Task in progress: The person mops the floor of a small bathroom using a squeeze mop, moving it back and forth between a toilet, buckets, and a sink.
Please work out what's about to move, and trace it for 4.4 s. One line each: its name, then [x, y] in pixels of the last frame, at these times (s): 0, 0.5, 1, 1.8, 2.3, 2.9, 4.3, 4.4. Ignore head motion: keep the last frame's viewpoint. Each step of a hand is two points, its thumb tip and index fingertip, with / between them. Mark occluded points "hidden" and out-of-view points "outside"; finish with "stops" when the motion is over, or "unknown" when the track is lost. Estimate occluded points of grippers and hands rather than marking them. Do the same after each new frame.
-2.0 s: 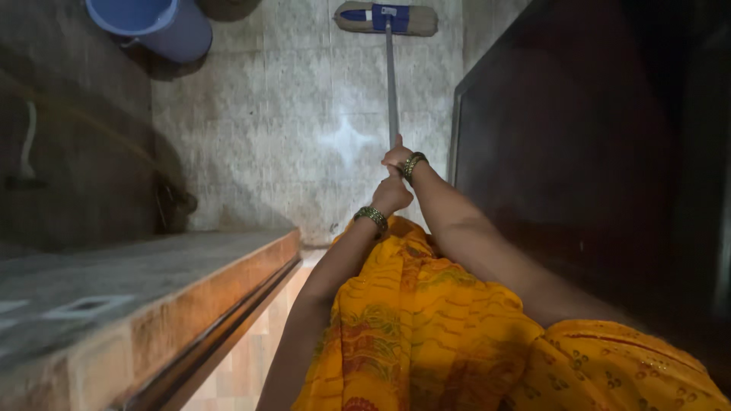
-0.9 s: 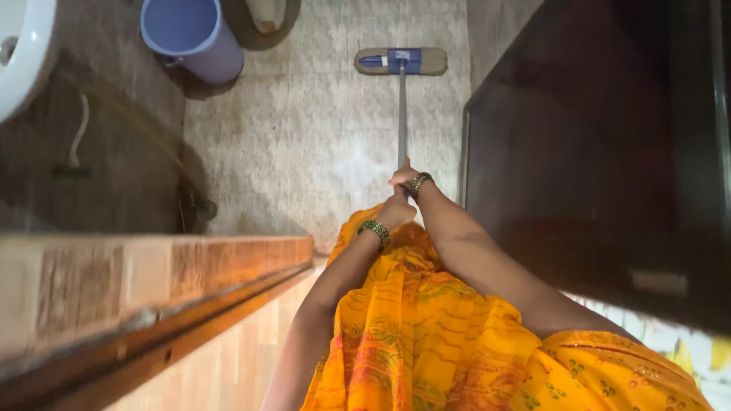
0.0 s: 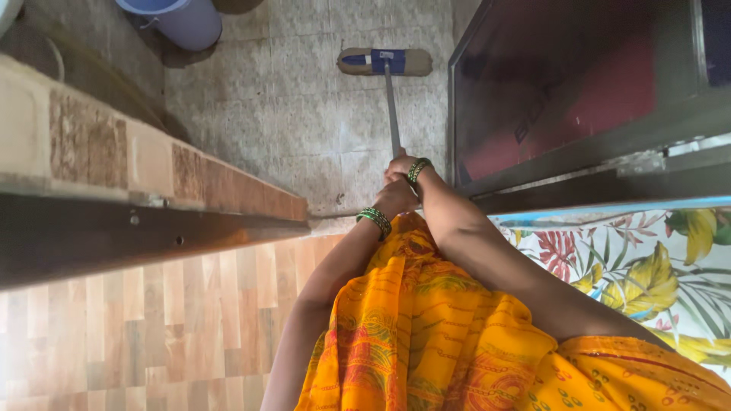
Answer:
flat mop with blue and brown head and grey handle: [387, 66] [388, 25] outside [370, 18] [359, 50] [348, 35] [342, 32] [340, 37]
left hand: [417, 201]/[384, 175] [411, 180]/[388, 151] [408, 151]/[392, 128] [388, 162]/[378, 147] [389, 176]/[375, 164] [397, 171]/[380, 158] [374, 164]/[366, 153] [371, 164]/[360, 153]
right hand: [383, 172]/[387, 174] [383, 154]/[389, 145] [376, 130]/[391, 110] [365, 143]/[384, 114] [363, 157]/[380, 131] [362, 152]/[379, 120] [345, 148]/[360, 120] [345, 151]/[359, 119]

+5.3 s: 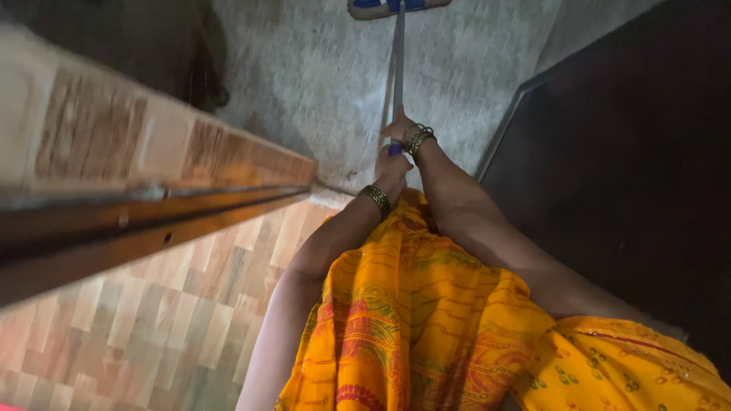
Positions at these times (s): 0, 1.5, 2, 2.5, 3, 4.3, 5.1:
flat mop with blue and brown head and grey handle: [402, 8] [406, 35] [409, 54] [420, 14] outside [426, 61] [445, 20]
left hand: [408, 164]/[399, 151] [407, 189]/[400, 165] [415, 189]/[406, 178] [428, 180]/[411, 162] [422, 179]/[412, 149] [422, 197]/[395, 168] [415, 182]/[408, 155]
right hand: [381, 134]/[405, 103] [372, 158]/[404, 127] [374, 168]/[402, 140] [390, 152]/[417, 114] [392, 139]/[421, 104] [384, 163]/[401, 154] [393, 140]/[416, 125]

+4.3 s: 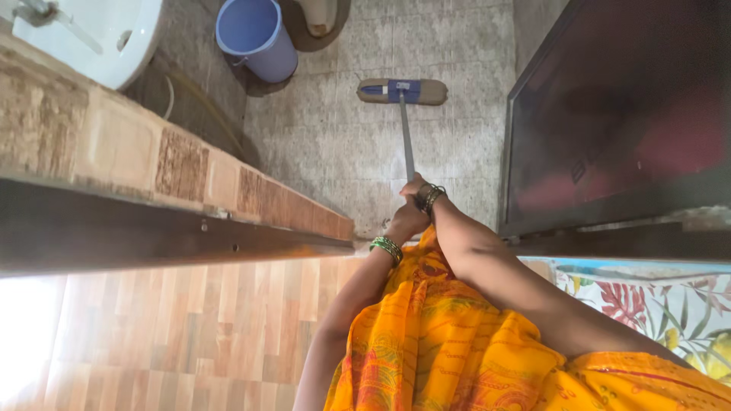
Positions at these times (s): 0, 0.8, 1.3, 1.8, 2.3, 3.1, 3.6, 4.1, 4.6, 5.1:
flat mop with blue and brown head and grey handle: [402, 97] [406, 61] [400, 46] [408, 57] [409, 95] [414, 41] [411, 26] [422, 51] [440, 86] [444, 69]
left hand: [434, 210]/[404, 193] [424, 199]/[412, 178] [427, 191]/[417, 171] [431, 203]/[412, 174] [433, 235]/[418, 213] [428, 187]/[420, 165] [435, 174]/[420, 153] [441, 193]/[416, 170] [447, 224]/[427, 200] [453, 206]/[426, 182]
right hand: [393, 191]/[407, 179] [392, 169]/[411, 150] [392, 161]/[408, 143] [395, 171]/[412, 153] [395, 204]/[403, 197] [399, 154]/[416, 143] [397, 140]/[409, 114] [400, 161]/[408, 135] [412, 185]/[420, 162] [417, 174]/[428, 152]

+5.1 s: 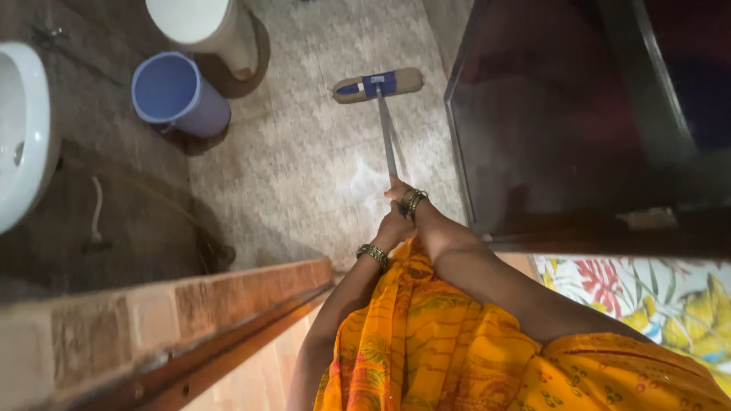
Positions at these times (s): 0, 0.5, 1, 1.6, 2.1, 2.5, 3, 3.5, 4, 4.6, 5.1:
flat mop with blue and brown head and grey handle: [379, 90] [373, 49] [368, 18] [368, 61] [380, 92] [377, 96] [367, 66] [356, 53] [356, 73] [346, 112] [342, 101]
left hand: [419, 219]/[389, 201] [413, 172]/[399, 161] [401, 144]/[393, 131] [405, 199]/[392, 183] [420, 214]/[395, 208] [432, 224]/[418, 207] [426, 203]/[402, 185] [411, 174]/[391, 161] [403, 194]/[392, 182] [417, 212]/[399, 201] [413, 203]/[399, 199]
right hand: [380, 194]/[386, 169] [373, 149]/[379, 128] [367, 119]/[376, 94] [380, 177]/[383, 147] [387, 206]/[392, 172] [397, 201]/[399, 173] [391, 180]/[387, 155] [375, 164]/[389, 136] [367, 188]/[384, 150] [388, 210]/[394, 210] [391, 202]/[396, 171]

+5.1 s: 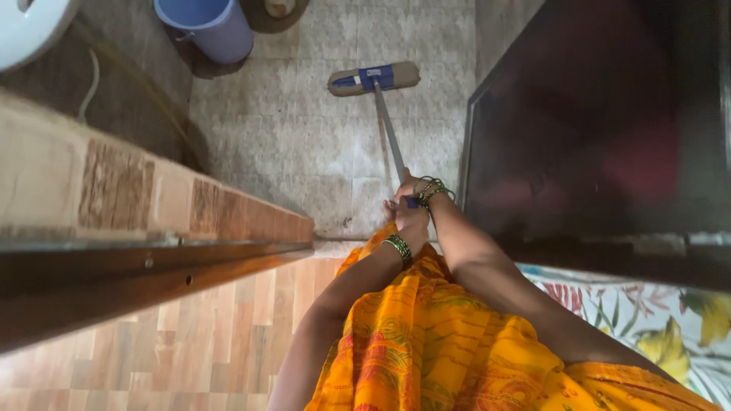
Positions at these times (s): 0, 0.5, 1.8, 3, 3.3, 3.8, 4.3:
flat mop with blue and brown head and grey handle: [376, 83] [368, 63] [374, 111] [373, 61] [370, 54] [381, 89] [390, 123]
left hand: [416, 207]/[403, 199] [408, 188]/[390, 175] [412, 221]/[400, 213] [410, 206]/[392, 185] [413, 206]/[392, 188] [419, 223]/[407, 211] [421, 243]/[402, 232]
right hand: [394, 201]/[406, 171] [377, 182]/[394, 148] [377, 220]/[390, 204] [374, 186]/[394, 150] [375, 186]/[394, 151] [381, 207]/[401, 174] [388, 228]/[408, 198]

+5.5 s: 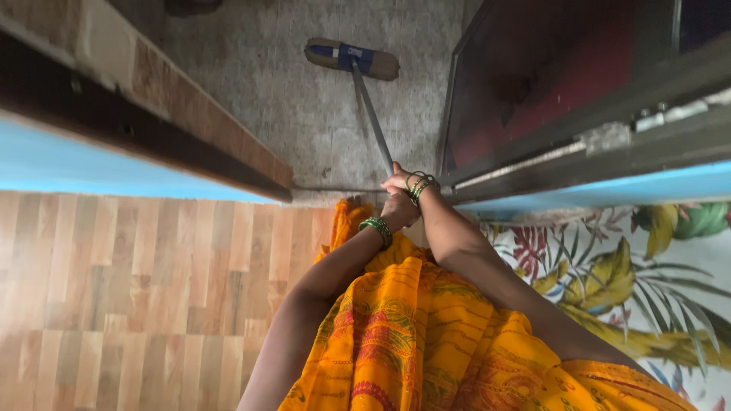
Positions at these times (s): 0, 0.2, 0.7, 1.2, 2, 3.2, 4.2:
flat mop with blue and brown head and grey handle: [354, 64] [347, 47] outside outside [371, 87] [371, 30] [366, 23]
left hand: [416, 208]/[393, 184] [409, 197]/[382, 172] [389, 154]/[364, 133] [398, 143]/[384, 128] [427, 212]/[394, 186] [403, 163]/[393, 163] [405, 183]/[398, 183]
right hand: [381, 186]/[394, 161] [370, 175]/[385, 148] [352, 128]/[371, 101] [368, 115]/[357, 100] [394, 177]/[394, 176] [354, 139]/[369, 141] [376, 163]/[383, 129]

